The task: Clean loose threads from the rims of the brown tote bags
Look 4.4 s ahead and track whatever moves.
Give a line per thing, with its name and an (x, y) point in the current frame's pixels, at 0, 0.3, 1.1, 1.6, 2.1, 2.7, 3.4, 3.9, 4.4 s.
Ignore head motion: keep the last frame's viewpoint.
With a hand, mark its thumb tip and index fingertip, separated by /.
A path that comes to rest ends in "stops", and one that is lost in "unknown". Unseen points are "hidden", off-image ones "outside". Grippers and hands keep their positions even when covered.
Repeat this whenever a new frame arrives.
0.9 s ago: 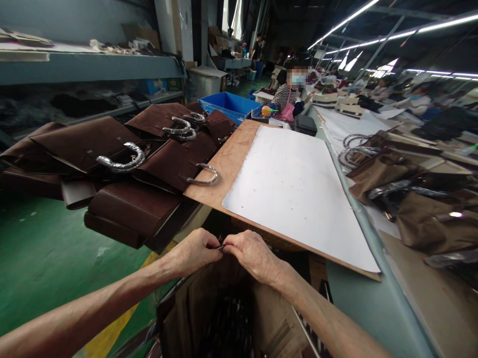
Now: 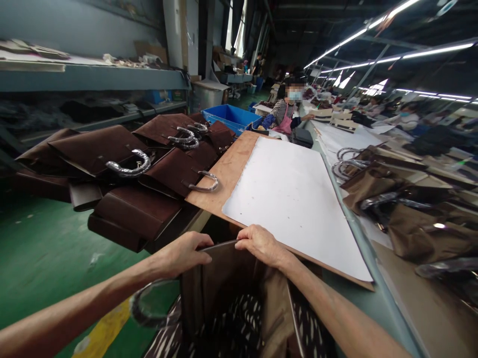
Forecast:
brown tote bag with tan lining: (233, 298) (233, 295) (232, 300) (233, 306) (232, 303) (229, 308) (230, 310) (239, 314) (216, 310)
left hand: (208, 261)/(213, 259) (214, 254)/(218, 256) (216, 258)/(218, 261) (220, 263)/(219, 268) (205, 270)/(210, 258) (209, 264)/(209, 269) (211, 269)/(209, 275) (209, 272)/(205, 280) (231, 267)/(221, 271)
right hand: (239, 248)/(241, 253) (243, 252)/(245, 257) (243, 257)/(248, 263) (232, 259)/(232, 264) (228, 260)/(232, 268) (219, 265)/(221, 271) (214, 271)/(218, 277) (258, 264)/(263, 274) (236, 259)/(237, 266)

